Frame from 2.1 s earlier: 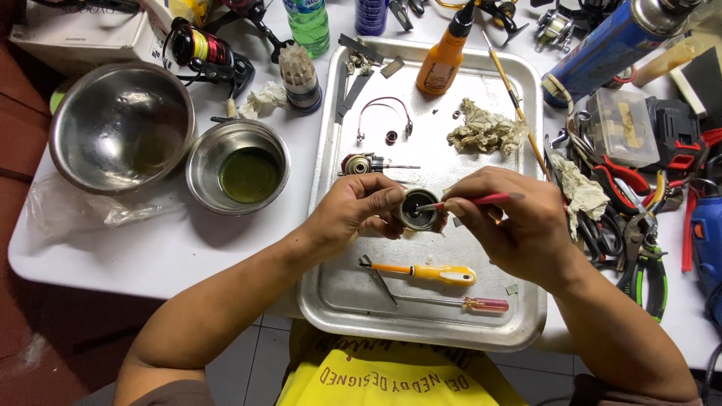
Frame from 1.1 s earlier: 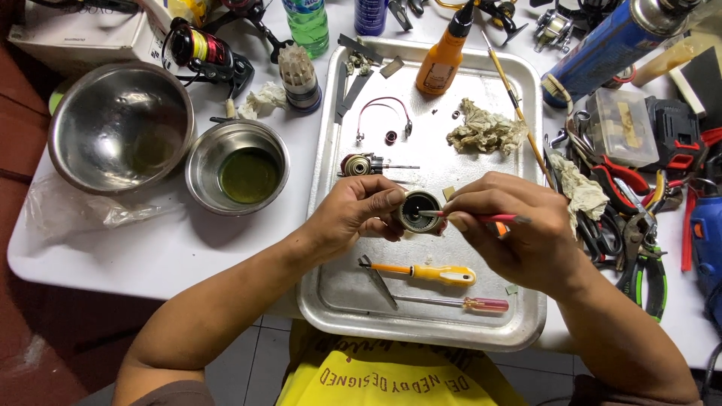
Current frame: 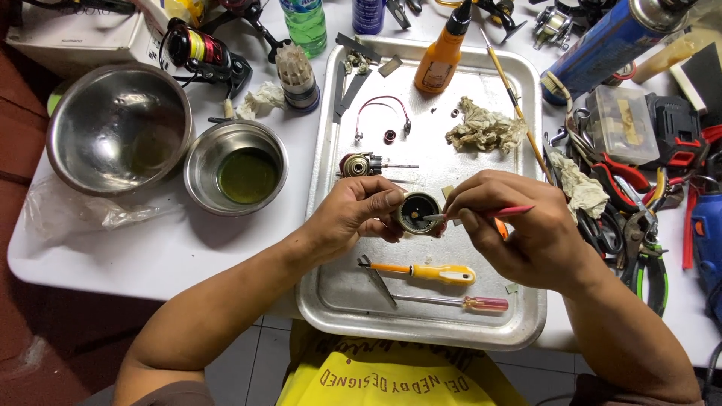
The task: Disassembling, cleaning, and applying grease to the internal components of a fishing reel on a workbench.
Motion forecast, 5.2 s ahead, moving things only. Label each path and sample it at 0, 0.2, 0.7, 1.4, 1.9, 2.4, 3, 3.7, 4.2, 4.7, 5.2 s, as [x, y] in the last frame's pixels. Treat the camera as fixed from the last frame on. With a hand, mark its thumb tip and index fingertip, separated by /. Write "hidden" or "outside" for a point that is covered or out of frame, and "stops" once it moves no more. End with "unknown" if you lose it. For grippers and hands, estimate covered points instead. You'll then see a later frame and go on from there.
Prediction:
small red-handled brush: [478, 214] [477, 214] [472, 213] [474, 209] [477, 213] [477, 210] [473, 215] [482, 203] [479, 209] [551, 180] [481, 219]
right hand: [464, 212]/[452, 212] [460, 212]/[451, 215] [454, 213]/[444, 210] [456, 211]/[444, 208] [456, 213]/[448, 216] [453, 210]/[451, 212] [446, 217]/[445, 219] [459, 204]/[455, 204] [457, 209]/[457, 209] [534, 182]/[514, 168] [466, 221]/[452, 219]

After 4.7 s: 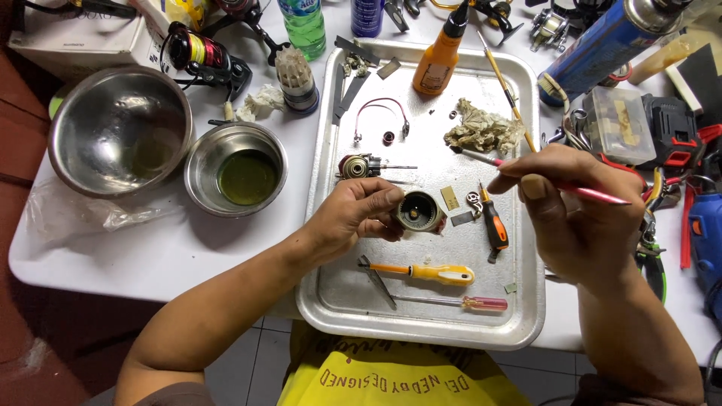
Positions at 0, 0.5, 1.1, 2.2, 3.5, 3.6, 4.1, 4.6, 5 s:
small red-handled brush: hidden [477, 211] hidden [453, 212] [458, 227] [469, 237] stops
gold and red reel rotor: [419, 211] [418, 219] [409, 193] [393, 167] [405, 185] [408, 191] [429, 217] [444, 225] [483, 178]
left hand: [399, 196]/[407, 200] [405, 200]/[409, 211] [387, 180]/[397, 188] [371, 164]/[375, 149] [386, 181]/[389, 165] [390, 187]/[394, 169] [411, 239]/[421, 202] [404, 234]/[412, 189] [374, 183]/[374, 145]
right hand: [530, 181]/[511, 168] [464, 221]/[450, 219] [528, 196]/[509, 181] [455, 210]/[456, 195] [448, 205]/[467, 212] [447, 200]/[463, 207] [464, 222]/[437, 182] [457, 249]/[435, 205] [505, 185]/[488, 157]

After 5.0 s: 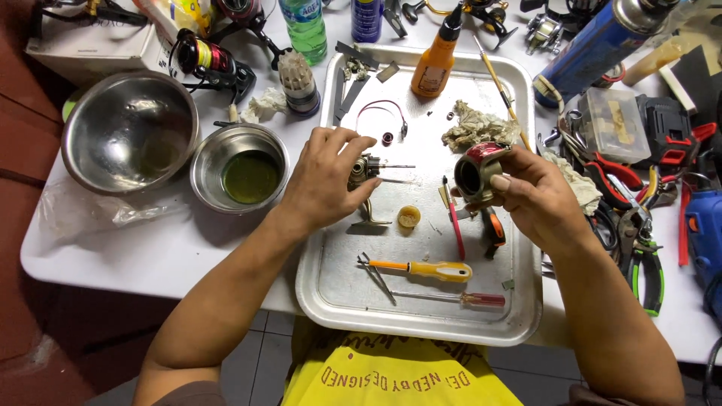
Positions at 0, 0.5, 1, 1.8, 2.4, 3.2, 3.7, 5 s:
gold and red reel rotor: [478, 175] [476, 177] [481, 183] [460, 186] [440, 202] [433, 212] [430, 213] [408, 176]
gold reel body with shaft: [363, 170] [366, 171] [363, 169] [376, 191] [391, 205] [401, 215] [403, 215] [383, 186]
left hand: [373, 181]/[372, 143] [369, 184]/[372, 147] [373, 179]/[381, 142] [392, 204]/[393, 169] [404, 219]/[409, 187] [411, 237]/[409, 199] [406, 234]/[408, 192] [377, 181]/[378, 156]
right hand: [499, 181]/[483, 155] [504, 179]/[477, 158] [508, 191]/[472, 158] [473, 206]/[466, 165] [445, 227]/[443, 180] [436, 234]/[440, 190] [472, 254]/[462, 211] [541, 222]/[484, 209]

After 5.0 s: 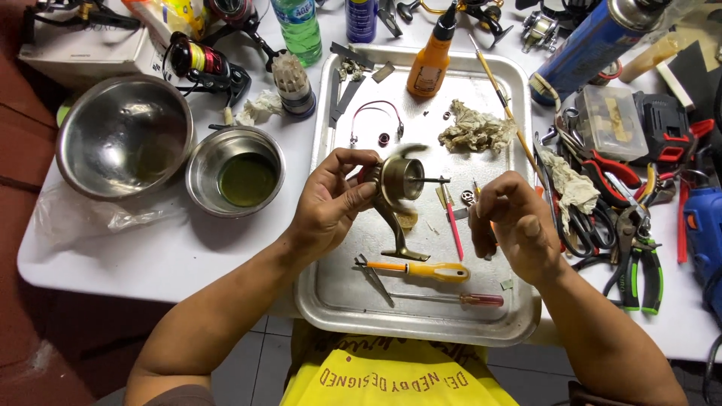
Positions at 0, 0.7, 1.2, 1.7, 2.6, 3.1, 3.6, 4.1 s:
gold and red reel rotor: [403, 178] [409, 192] [424, 211] [397, 169] [399, 164] [391, 183] [398, 198] [398, 199]
gold reel body with shaft: [377, 189] [384, 200] [396, 217] [378, 190] [396, 194] [396, 209] [396, 223] [400, 225]
left hand: [372, 183]/[373, 158] [378, 192]/[386, 153] [394, 212]/[409, 173] [371, 182]/[366, 145] [387, 194]/[403, 186] [404, 231]/[402, 206] [408, 234]/[410, 227] [414, 233]/[417, 229]
right hand: [537, 223]/[480, 210] [439, 221]/[460, 162] [433, 231]/[454, 169] [536, 223]/[496, 221] [452, 219]/[435, 202] [446, 227]/[430, 207] [501, 249]/[454, 220] [514, 254]/[453, 228]

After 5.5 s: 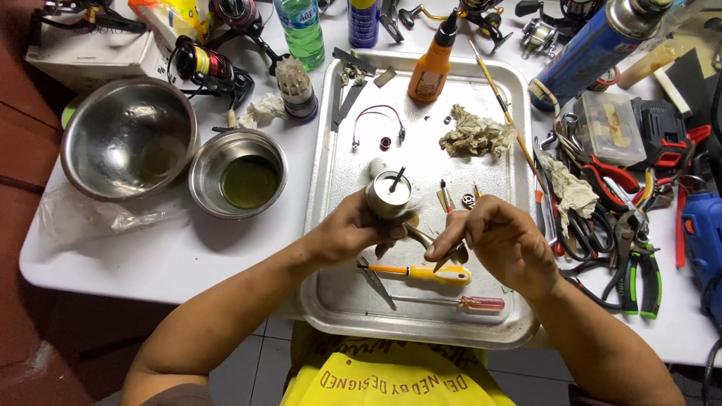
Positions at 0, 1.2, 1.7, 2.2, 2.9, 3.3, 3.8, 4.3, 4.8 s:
gold and red reel rotor: [389, 193] [400, 215] [386, 196] [398, 211] [393, 199] [393, 201] [401, 211] [404, 225] [391, 195]
gold reel body with shaft: [391, 220] [397, 241] [390, 224] [398, 241] [393, 226] [396, 228] [402, 240] [398, 253] [394, 222]
left hand: [403, 233]/[404, 220] [403, 252]/[406, 242] [401, 233]/[401, 223] [403, 244]/[408, 232] [402, 236]/[405, 226] [404, 238]/[407, 227] [405, 249]/[410, 241] [400, 261]/[407, 248] [400, 234]/[403, 220]
right hand: [547, 243]/[479, 243] [507, 244]/[460, 223] [540, 235]/[489, 238] [457, 255]/[451, 231] [517, 250]/[490, 242] [507, 254]/[481, 254] [488, 239]/[468, 224] [484, 254]/[461, 239] [530, 258]/[487, 253]

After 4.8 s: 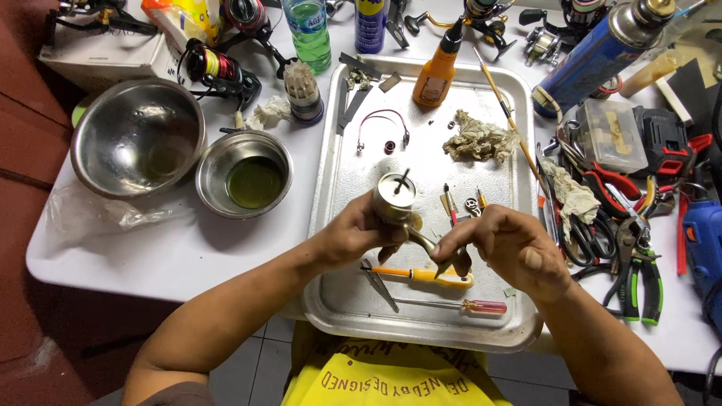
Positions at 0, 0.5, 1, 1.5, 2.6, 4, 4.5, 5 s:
gold and red reel rotor: [395, 196] [398, 204] [409, 218] [389, 187] [408, 216] [393, 195] [401, 208] [406, 213]
gold reel body with shaft: [398, 223] [401, 232] [404, 246] [392, 214] [406, 245] [397, 222] [404, 237] [402, 241]
left hand: [404, 235]/[407, 222] [404, 240]/[411, 228] [408, 256]/[415, 241] [400, 223]/[403, 206] [408, 252]/[417, 237] [403, 231]/[404, 214] [405, 244]/[410, 230] [406, 248]/[416, 236]
right hand: [532, 259]/[490, 255] [525, 230]/[493, 237] [448, 246]/[457, 224] [470, 262]/[465, 244] [460, 260]/[458, 232] [505, 273]/[483, 264] [476, 266]/[457, 243] [511, 254]/[467, 233]

